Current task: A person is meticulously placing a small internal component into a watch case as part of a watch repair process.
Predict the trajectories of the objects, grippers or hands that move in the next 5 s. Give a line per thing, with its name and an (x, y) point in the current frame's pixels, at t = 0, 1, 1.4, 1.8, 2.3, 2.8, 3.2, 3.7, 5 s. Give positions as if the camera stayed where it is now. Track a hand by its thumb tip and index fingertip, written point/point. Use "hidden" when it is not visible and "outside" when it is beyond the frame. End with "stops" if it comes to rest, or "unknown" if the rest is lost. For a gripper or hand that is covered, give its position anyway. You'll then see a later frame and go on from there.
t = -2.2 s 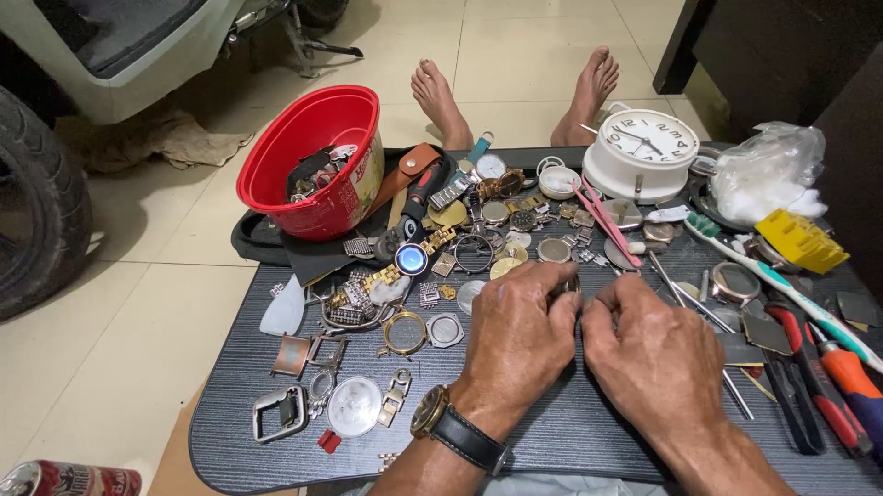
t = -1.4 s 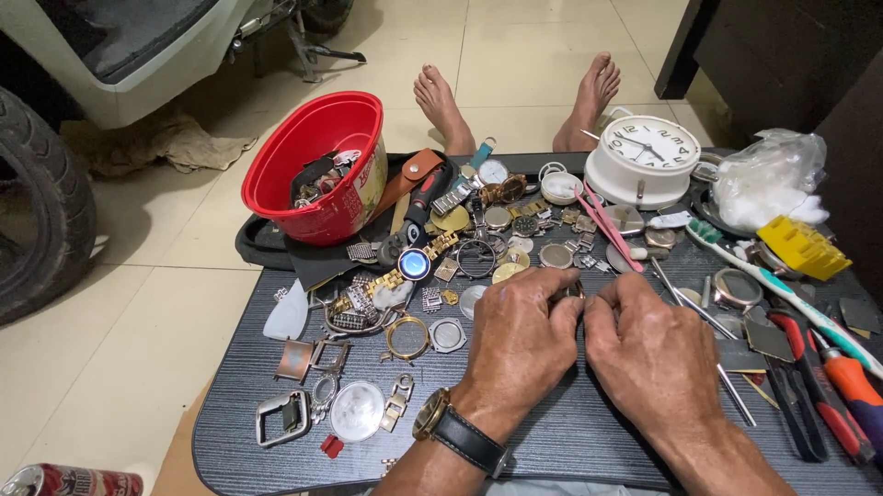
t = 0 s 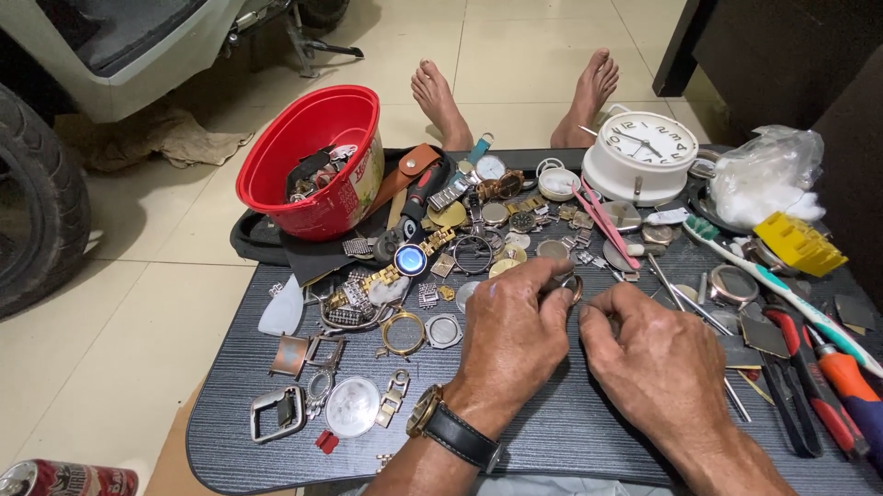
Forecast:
small thin gray strip: hidden hidden hidden hidden (638, 295) (613, 302) (615, 304) hidden (582, 304)
right hand: (593, 317)/(606, 331) (598, 312)/(606, 321) (599, 310)/(604, 319) (598, 296)/(601, 308) (614, 303)/(617, 289) (594, 303)/(598, 305) (595, 308)/(595, 309) (602, 311)/(604, 312) (593, 313)/(595, 315)

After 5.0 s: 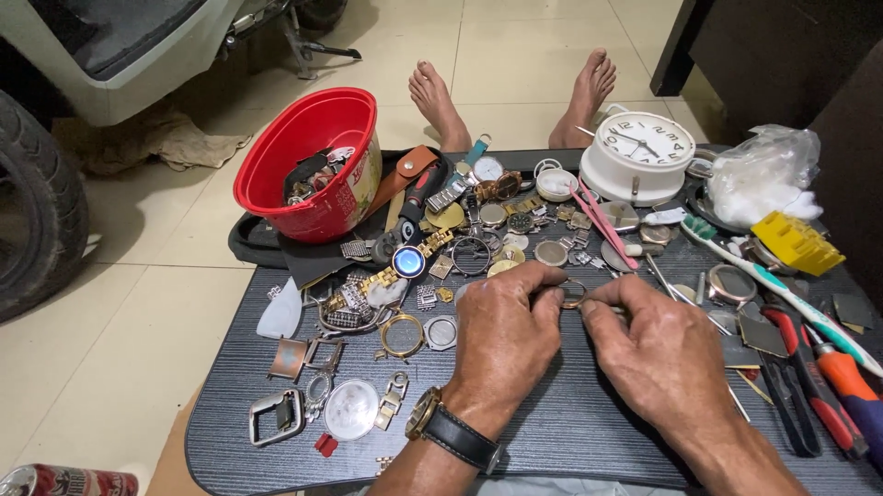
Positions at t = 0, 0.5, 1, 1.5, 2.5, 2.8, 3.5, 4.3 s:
small thin gray strip: (581, 303) (581, 303) (582, 303) (592, 301) (615, 295) (619, 295) stops
right hand: (592, 312)/(594, 314) (602, 313)/(602, 316) (595, 314)/(595, 318) (584, 309)/(584, 313) (598, 305)/(599, 299) (607, 301)/(610, 297) stops

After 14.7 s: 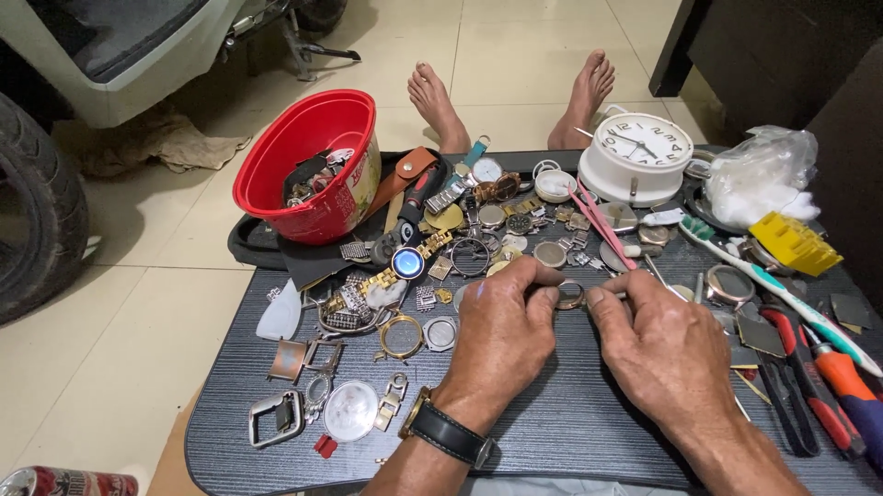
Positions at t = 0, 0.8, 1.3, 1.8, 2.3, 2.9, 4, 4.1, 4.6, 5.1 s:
small round metal watch case: (568, 295) (570, 296) (571, 297) (570, 298) (572, 296) (570, 297) (566, 295) (566, 295) (551, 283) (544, 276)
small thin gray strip: (614, 295) (613, 297) (618, 298) (617, 298) (615, 296) (614, 293) (614, 293) (612, 293) (598, 291) (566, 286)
left hand: (549, 297)/(558, 287) (548, 300)/(564, 282) (550, 302)/(564, 283) (548, 302)/(557, 289) (561, 300)/(570, 286) (557, 299)/(562, 290) (554, 299)/(561, 290) (554, 299)/(558, 291) (538, 281)/(553, 259) (543, 288)/(548, 261)
right hand: (599, 298)/(605, 307) (600, 300)/(606, 307) (602, 301)/(609, 308) (602, 301)/(608, 309) (596, 304)/(603, 310) (598, 297)/(608, 307) (600, 296)/(608, 300) (588, 302)/(595, 313) (610, 305)/(609, 295) (578, 299)/(580, 296)

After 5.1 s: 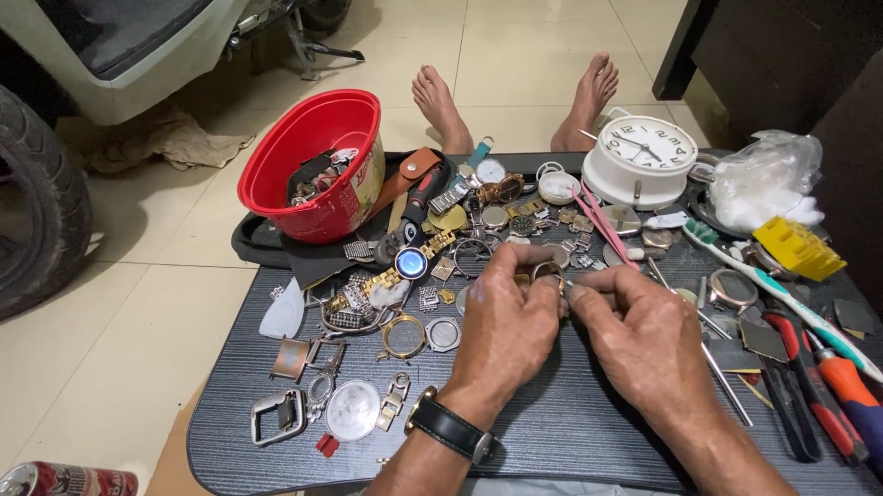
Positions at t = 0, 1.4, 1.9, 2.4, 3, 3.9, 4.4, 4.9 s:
small round metal watch case: (546, 276) (557, 284) (558, 284) (555, 283) (557, 286) (567, 296) (570, 308) (568, 313)
left hand: (545, 287)/(550, 260) (549, 279)/(546, 278) (550, 283)/(549, 273) (545, 280)/(547, 269) (549, 283)/(554, 266) (553, 277)/(563, 267) (563, 284)/(567, 303) (563, 284)/(564, 307)
right hand: (581, 299)/(582, 295) (582, 300)/(583, 304) (580, 300)/(584, 304) (583, 302)/(586, 306) (578, 301)/(582, 306) (584, 300)/(590, 309) (586, 306)/(585, 311) (582, 308)/(583, 318)

